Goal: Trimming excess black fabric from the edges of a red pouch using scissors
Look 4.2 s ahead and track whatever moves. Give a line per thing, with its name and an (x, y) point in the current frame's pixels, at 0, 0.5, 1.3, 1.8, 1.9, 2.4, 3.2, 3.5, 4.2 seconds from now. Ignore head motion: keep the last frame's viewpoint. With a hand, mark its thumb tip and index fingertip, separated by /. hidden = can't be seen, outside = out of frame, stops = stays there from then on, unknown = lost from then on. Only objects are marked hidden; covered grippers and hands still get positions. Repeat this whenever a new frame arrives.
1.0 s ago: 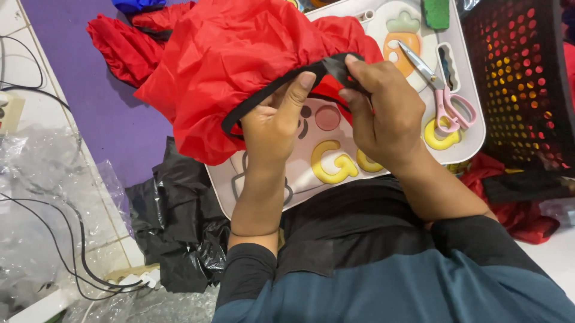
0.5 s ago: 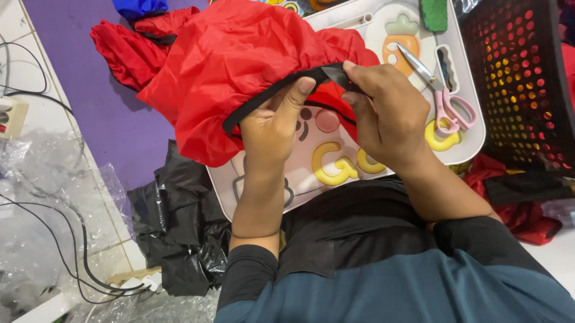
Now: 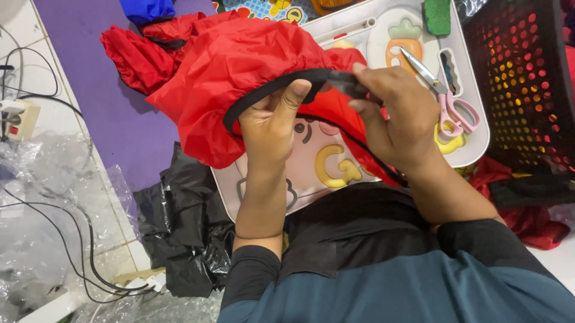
red fabric pouch with black trim: (252, 81) (257, 76) (276, 99) (254, 99) (250, 98) (248, 97) (243, 102) (243, 103) (250, 101)
black thread snips: (355, 89) (354, 95) (370, 64) (369, 64) (373, 72) (361, 91) (370, 81) (351, 93) (349, 86)
left hand: (305, 88)/(297, 78) (313, 87)/(313, 91) (322, 110)/(304, 72) (334, 100)/(330, 87) (330, 97)/(327, 85) (322, 96)/(324, 83) (314, 87)/(313, 79) (314, 84)/(319, 77) (321, 78)/(324, 72)
right hand: (352, 98)/(357, 72) (340, 96)/(350, 80) (349, 90)/(354, 71) (353, 89)/(352, 66) (360, 86)/(356, 55) (352, 97)/(358, 75) (362, 94)/(363, 68) (345, 101)/(344, 70) (348, 95)/(344, 75)

